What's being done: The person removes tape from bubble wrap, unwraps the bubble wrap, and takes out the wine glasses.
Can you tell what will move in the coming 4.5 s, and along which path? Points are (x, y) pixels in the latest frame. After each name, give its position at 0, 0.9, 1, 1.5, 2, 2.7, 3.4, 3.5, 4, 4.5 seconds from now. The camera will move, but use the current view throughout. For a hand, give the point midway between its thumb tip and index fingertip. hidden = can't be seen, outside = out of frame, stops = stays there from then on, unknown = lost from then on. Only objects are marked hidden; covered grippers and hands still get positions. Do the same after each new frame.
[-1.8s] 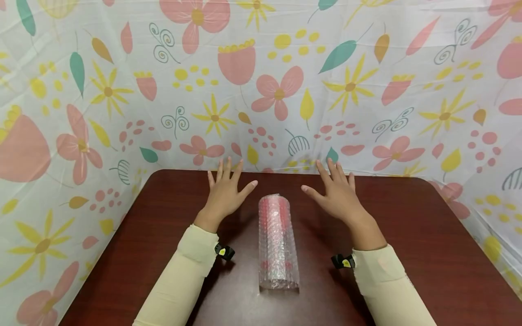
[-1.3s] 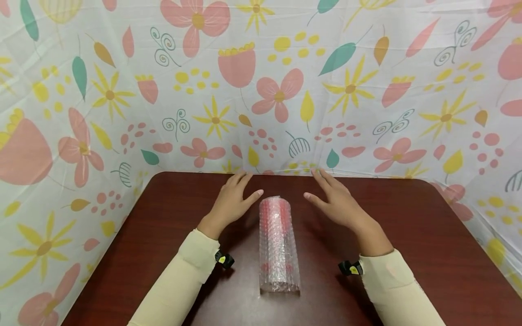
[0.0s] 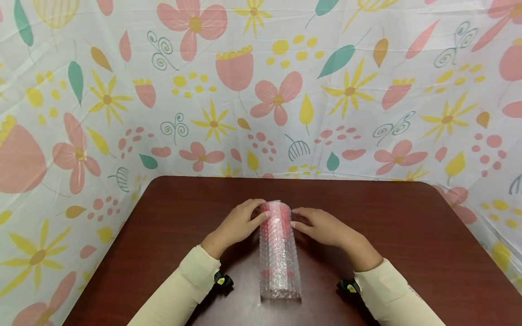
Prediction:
bubble-wrapped red package: (279, 249) (280, 245) (280, 243) (279, 234) (276, 228) stops
left hand: (276, 208) (279, 205) (279, 203) (278, 195) (275, 187) (277, 188) stops
right hand: (300, 218) (296, 214) (296, 213) (297, 204) (298, 197) (300, 194) (305, 193) stops

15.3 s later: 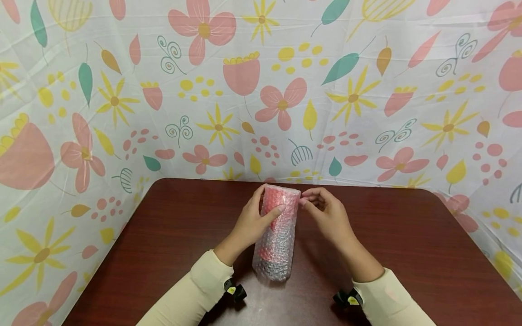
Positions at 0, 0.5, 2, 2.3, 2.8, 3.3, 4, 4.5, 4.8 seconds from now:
bubble-wrapped red package: (277, 232) (275, 231) (277, 233) (275, 231) (271, 229) (269, 227) (268, 226) (266, 224) (266, 222)
right hand: (310, 198) (311, 198) (310, 201) (308, 203) (307, 206) stops

